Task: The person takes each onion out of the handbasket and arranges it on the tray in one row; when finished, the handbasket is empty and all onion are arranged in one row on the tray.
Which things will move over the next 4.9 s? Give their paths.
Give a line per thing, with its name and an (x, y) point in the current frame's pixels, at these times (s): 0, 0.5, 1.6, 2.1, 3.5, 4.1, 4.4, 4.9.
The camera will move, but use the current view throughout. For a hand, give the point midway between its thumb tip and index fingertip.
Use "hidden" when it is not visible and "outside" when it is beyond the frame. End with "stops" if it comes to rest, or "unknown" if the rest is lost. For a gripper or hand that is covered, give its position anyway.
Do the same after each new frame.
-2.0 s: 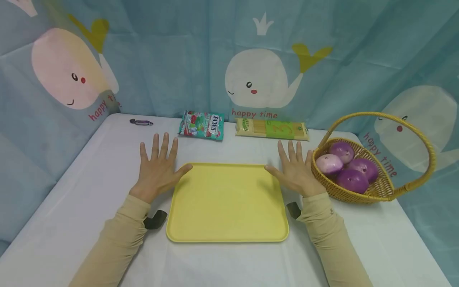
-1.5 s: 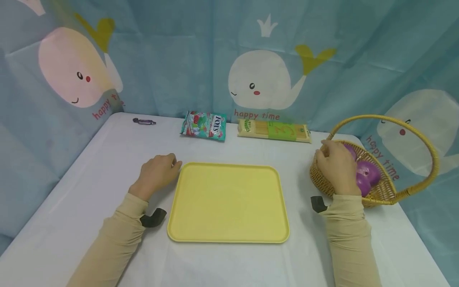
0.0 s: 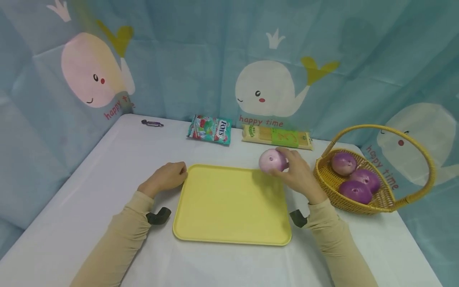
pale purple onion: (272, 162) (237, 172) (198, 168) stops
dark purple onion: (356, 192) (356, 192) (356, 192) (356, 192) (345, 164) (269, 173) (264, 174) (242, 171)
right hand: (272, 160) (231, 170) (192, 164) (275, 160) (344, 159) (266, 171) (258, 175) (237, 171)

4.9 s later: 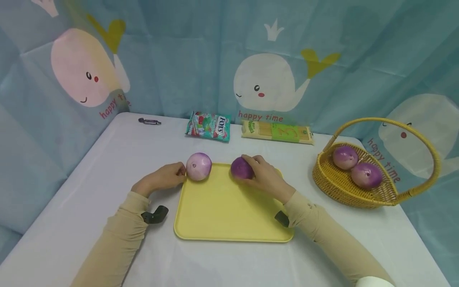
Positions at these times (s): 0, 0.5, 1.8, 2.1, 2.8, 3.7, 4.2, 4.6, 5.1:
dark purple onion: (242, 169) (225, 167) stops
purple onion with pale patches: (366, 175) (366, 175) (366, 175) (364, 176) (359, 177) (280, 160) (259, 171) (251, 169) (246, 169)
right hand: (238, 169) (221, 168) (281, 152) (348, 159) (360, 172) (275, 161) (254, 172) (246, 170) (241, 170)

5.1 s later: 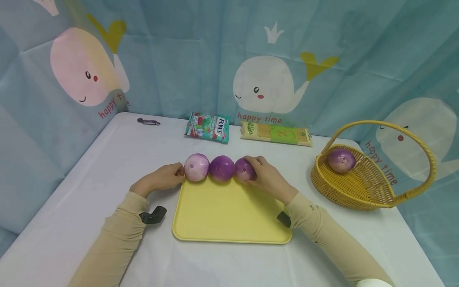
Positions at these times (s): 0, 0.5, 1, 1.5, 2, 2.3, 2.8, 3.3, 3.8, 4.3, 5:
purple onion with pale patches: (341, 160) (341, 160) (341, 160) (341, 160) (339, 161) (340, 160) (337, 156) (308, 156) (278, 173) (273, 172) (271, 171)
right hand: (240, 171) (242, 169) (288, 147) (341, 148) (334, 157) (335, 159) (331, 151) (303, 152) (273, 171) (269, 170) (265, 169)

